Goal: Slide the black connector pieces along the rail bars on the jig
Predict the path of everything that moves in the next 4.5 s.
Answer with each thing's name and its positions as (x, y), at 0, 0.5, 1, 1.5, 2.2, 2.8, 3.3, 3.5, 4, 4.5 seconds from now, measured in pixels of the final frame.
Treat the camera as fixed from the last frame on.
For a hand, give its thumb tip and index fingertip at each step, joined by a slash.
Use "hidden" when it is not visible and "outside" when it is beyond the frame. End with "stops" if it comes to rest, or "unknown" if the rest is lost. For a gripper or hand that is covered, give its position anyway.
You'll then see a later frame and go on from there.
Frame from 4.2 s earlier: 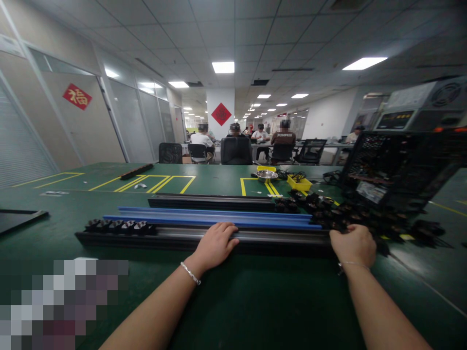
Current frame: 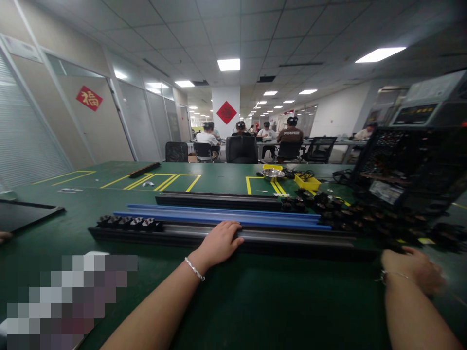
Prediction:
black connector piece: (150, 225) hidden hidden hidden hidden hidden (163, 224) (165, 224) (169, 224) (174, 224)
left hand: (243, 239)/(242, 228) (172, 218)/(164, 215) (161, 222)/(160, 216) (157, 222)/(155, 218) (158, 223)/(154, 217) (166, 223)/(159, 221) (169, 223)/(160, 217) (170, 223)/(162, 218) (175, 222)/(166, 218) (179, 224)/(171, 218)

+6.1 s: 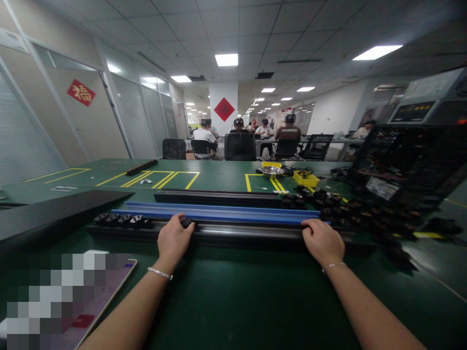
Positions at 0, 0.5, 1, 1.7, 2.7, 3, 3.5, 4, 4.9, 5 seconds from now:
black connector piece: (186, 223) (188, 223) (191, 223) (196, 224) (200, 224) (201, 225) (204, 225) (208, 225) stops
left hand: (191, 222)/(182, 215) (193, 222)/(184, 216) (196, 223)/(187, 216) (202, 223)/(193, 217) (205, 226)/(198, 220) (205, 227)/(199, 220) (208, 227)/(203, 220) (209, 227)/(204, 220) stops
right hand: (310, 229)/(302, 225) (310, 228)/(302, 225) (310, 228)/(302, 225) (309, 228)/(302, 225) (310, 228)/(303, 225) (310, 229)/(302, 225) (310, 228)/(302, 225) (310, 228)/(302, 225) (269, 235)/(261, 229) (265, 235)/(259, 229)

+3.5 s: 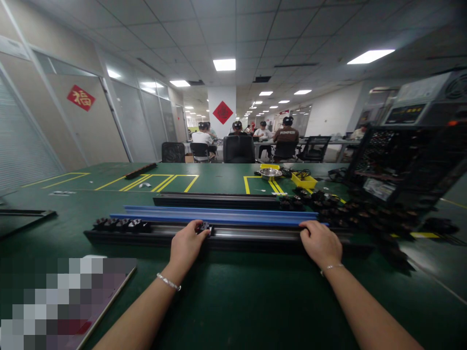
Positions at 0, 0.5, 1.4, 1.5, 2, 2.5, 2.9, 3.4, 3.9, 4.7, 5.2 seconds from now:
black connector piece: (203, 227) (206, 228) (208, 228) (209, 227) (212, 228) (215, 229) (218, 229) (220, 229) (222, 229) (225, 229) (228, 230)
left hand: (206, 230)/(201, 223) (207, 230)/(203, 223) (210, 231)/(205, 222) (210, 231)/(206, 222) (211, 232)/(209, 222) (213, 233)/(212, 223) (213, 233)/(214, 223) (214, 232)/(215, 227) (214, 232)/(217, 229) (214, 233)/(221, 231) (214, 232)/(221, 232)
right hand: (308, 230)/(300, 226) (308, 230)/(300, 227) (267, 237)/(260, 231) (263, 237)/(257, 231) (255, 239)/(250, 233) (252, 239)/(248, 232) (251, 239)/(248, 231) (248, 234)/(244, 227) (227, 235)/(228, 225) stops

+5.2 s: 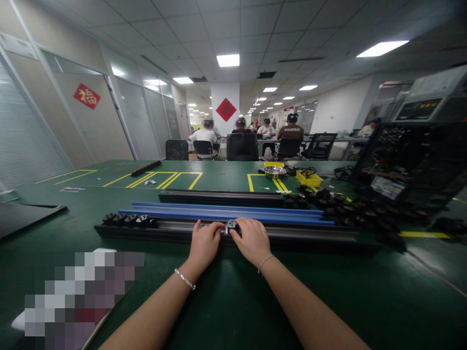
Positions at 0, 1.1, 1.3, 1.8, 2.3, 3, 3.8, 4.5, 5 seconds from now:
black connector piece: (233, 227) (237, 227) (238, 227) (242, 227) (246, 226) (253, 227) (257, 226) (259, 226) (262, 227)
left hand: (219, 229)/(225, 228) (223, 233)/(228, 228) (225, 236)/(226, 224) stops
right hand: (232, 230)/(234, 224) (235, 228)/(239, 226) (236, 228)/(240, 226) (240, 228)/(243, 228) (245, 227)/(248, 227) (252, 227)/(255, 227) (255, 227)/(258, 227) (258, 228)/(260, 226) (260, 228)/(263, 227)

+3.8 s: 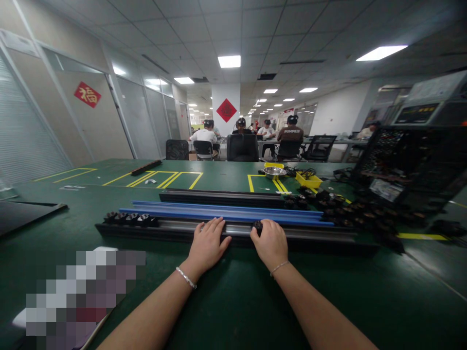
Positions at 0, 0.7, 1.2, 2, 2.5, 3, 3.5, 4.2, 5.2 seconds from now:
black connector piece: (258, 227) (260, 226) (263, 227) (267, 228) (270, 228) (271, 228) (274, 228) (279, 228) (290, 228)
right hand: (256, 227)/(259, 227) (259, 228)/(260, 226) (261, 228)/(264, 227) (265, 228)/(268, 228) (268, 228)/(271, 228) (270, 229)/(272, 228) (272, 228)/(274, 228) (276, 229)/(278, 229) (287, 229)/(291, 231)

